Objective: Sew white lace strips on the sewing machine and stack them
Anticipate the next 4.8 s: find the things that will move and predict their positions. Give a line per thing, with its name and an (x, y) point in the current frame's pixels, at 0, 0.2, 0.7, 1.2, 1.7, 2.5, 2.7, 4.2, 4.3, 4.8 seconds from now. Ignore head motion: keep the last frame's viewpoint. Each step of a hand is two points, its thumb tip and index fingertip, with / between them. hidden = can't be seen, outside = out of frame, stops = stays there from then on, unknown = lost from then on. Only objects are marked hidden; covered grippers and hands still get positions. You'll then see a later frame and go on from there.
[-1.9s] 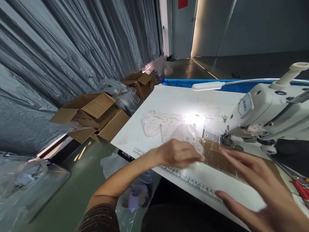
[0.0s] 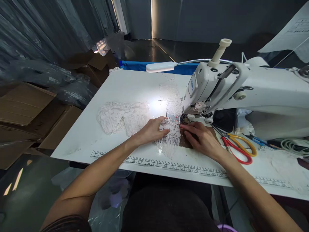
white lace strip: (170, 135) (170, 135) (170, 133) (170, 133) (170, 133) (173, 135) (174, 137) (175, 134) (175, 135) (176, 132)
left hand: (170, 130)/(170, 124) (171, 129)/(168, 117) (168, 128)/(163, 117) (169, 129)/(165, 119) (168, 130)/(164, 119) (176, 130)/(177, 128) (177, 133)/(179, 127) (180, 131)/(181, 123) (180, 131)/(181, 126) (179, 133)/(181, 128)
right hand: (187, 133)/(181, 127) (184, 133)/(177, 126) (186, 133)/(179, 127) (184, 134)/(178, 127) (187, 140)/(178, 135) (186, 140)/(178, 134) (186, 140)/(178, 135) (187, 137)/(179, 130) stops

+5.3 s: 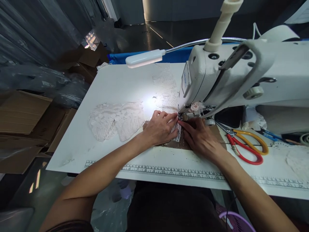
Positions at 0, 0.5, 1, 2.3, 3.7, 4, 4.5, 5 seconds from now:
white lace strip: (174, 128) (174, 125) (173, 123) (173, 120) (170, 115) (170, 113) (169, 110) (169, 107)
left hand: (178, 130)/(178, 121) (175, 118)/(176, 113) (176, 136)/(176, 133) (178, 133)/(177, 134) (173, 138)/(175, 133) (173, 137)/(177, 129) (175, 135)/(179, 125) (177, 135)/(181, 120)
right hand: (185, 132)/(179, 124) (189, 136)/(181, 125) (200, 138)/(192, 128) (186, 142)/(175, 139) (187, 132)/(178, 126) (187, 130)/(179, 123) (187, 131)/(179, 123) (193, 127)/(188, 124)

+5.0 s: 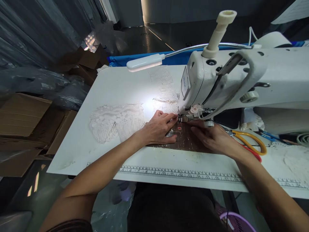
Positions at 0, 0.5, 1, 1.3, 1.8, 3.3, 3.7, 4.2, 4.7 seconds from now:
white lace strip: hidden hidden hidden hidden (118, 123) (179, 155) (186, 139) (172, 144) (168, 140)
left hand: (177, 136)/(180, 122) (178, 136)/(179, 120) (178, 130)/(181, 117) (158, 128)/(153, 119) (132, 123)/(129, 127) (164, 139)/(166, 125) (173, 138)/(175, 133) (175, 141)/(169, 123) (169, 134)/(165, 121)
right hand: (193, 128)/(188, 125) (190, 135)/(188, 126) (193, 144)/(188, 131) (193, 146)/(189, 133) (191, 147)/(189, 133) (194, 154)/(190, 151) (196, 131)/(200, 131) (182, 134)/(179, 128) (183, 135)/(176, 127)

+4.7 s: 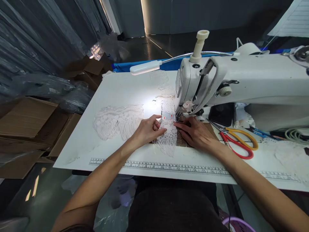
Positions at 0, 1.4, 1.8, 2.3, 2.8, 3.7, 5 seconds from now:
right hand: (180, 132)/(174, 125) (183, 141)/(173, 137) (183, 142)/(173, 137) (183, 139)/(173, 133) (184, 135)/(175, 127) (183, 140)/(173, 137) (184, 141)/(173, 136)

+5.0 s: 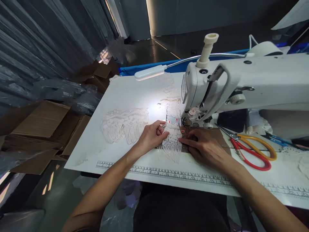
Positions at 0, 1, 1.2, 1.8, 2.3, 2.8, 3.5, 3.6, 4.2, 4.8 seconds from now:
white lace strip: (171, 142) (175, 138) (175, 138) (176, 137) (177, 136) (177, 131) (174, 126) (175, 127) (175, 127) (176, 125)
left hand: (169, 133)/(167, 125) (180, 133)/(181, 125) (180, 134)/(182, 125) (179, 135)/(184, 125) (180, 134)/(182, 132) (181, 132)/(182, 125) (173, 111)/(174, 110) (174, 120)/(177, 117) (180, 138)/(178, 139) (179, 136)/(179, 136)
right hand: (190, 146)/(179, 141) (190, 142)/(180, 135) (190, 141)/(180, 135) (189, 141)/(181, 134) (189, 140)/(181, 134) (189, 135)/(182, 128) (211, 143)/(200, 132) (214, 145)/(204, 136) (188, 145)/(184, 138) (188, 142)/(183, 136)

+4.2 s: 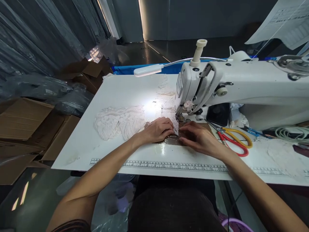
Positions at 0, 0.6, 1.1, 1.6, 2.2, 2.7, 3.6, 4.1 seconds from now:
white lace strip: (170, 122) (171, 120) (172, 122) (171, 122) (170, 120) (168, 117) (167, 112) (168, 109)
left hand: (175, 132)/(173, 134) (174, 130)/(174, 130) (174, 135)/(175, 135) (174, 135)/(174, 136) (173, 140)/(172, 138) (173, 138)/(174, 135) (175, 137)/(177, 125) (175, 136)/(177, 122)
right hand: (182, 138)/(178, 132) (182, 136)/(177, 131) (185, 133)/(178, 127) (186, 131)/(177, 126) (184, 134)/(176, 130) (184, 130)/(177, 125) (183, 130)/(177, 124) (186, 129)/(180, 125)

